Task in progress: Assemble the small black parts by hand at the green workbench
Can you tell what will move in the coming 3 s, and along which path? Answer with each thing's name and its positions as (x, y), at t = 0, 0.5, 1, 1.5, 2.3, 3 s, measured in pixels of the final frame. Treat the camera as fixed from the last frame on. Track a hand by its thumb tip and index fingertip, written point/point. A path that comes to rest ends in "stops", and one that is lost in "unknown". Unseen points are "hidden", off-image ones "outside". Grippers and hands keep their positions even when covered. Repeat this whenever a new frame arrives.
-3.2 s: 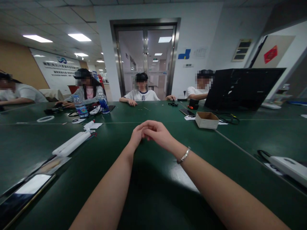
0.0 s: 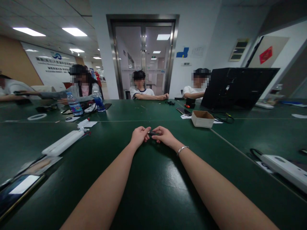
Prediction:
left hand: (152, 127)/(148, 133) (149, 128)/(148, 125) (150, 129)/(149, 126) (149, 129)/(148, 127) (149, 130)/(151, 130) (149, 129)/(150, 130)
right hand: (152, 138)/(154, 132) (153, 131)/(153, 134) stops

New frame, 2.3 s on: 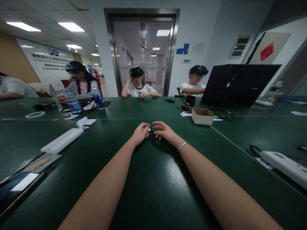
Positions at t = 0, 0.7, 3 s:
left hand: (149, 127)/(151, 127) (149, 126)/(150, 127) (183, 149)/(181, 148)
right hand: (153, 132)/(152, 125) (153, 131)/(153, 126) (152, 134)/(150, 131)

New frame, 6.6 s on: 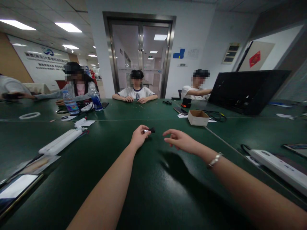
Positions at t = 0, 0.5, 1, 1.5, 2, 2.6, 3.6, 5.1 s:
left hand: (150, 132)/(148, 129) (151, 127)/(148, 129) (147, 122)/(147, 129) (148, 123)/(147, 130) (148, 124)/(147, 131) (148, 125)/(147, 130) (145, 126)/(147, 125) (146, 127)/(149, 126)
right hand: (164, 139)/(164, 137) (151, 127)/(153, 127) (152, 129)/(153, 125) (151, 132)/(152, 127) (150, 134)/(152, 128) (150, 128)/(152, 129) stops

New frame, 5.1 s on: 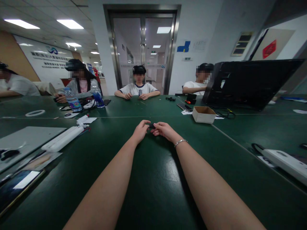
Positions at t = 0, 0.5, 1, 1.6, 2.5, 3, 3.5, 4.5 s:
right hand: (153, 125)/(154, 127) (152, 125)/(153, 127) (152, 125)/(153, 128) (152, 124)/(151, 124) (151, 126)/(152, 122) stops

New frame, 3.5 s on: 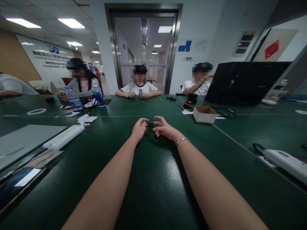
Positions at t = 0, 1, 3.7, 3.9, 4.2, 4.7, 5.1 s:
small black part with metal tip: (150, 125) (150, 126) (199, 145) (167, 130) (160, 127) (151, 122) (151, 123)
right hand: (152, 126)/(154, 119) (152, 126)/(154, 120) (193, 149)/(190, 146) (164, 134)/(163, 133) (151, 129)/(149, 127) (151, 125)/(150, 123) (153, 125)/(152, 121)

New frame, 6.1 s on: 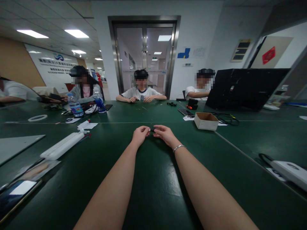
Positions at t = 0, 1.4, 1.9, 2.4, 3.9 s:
right hand: (154, 132)/(154, 127) (154, 128)/(154, 130) (155, 125)/(156, 132) (153, 131)/(153, 128) (154, 130)/(155, 127)

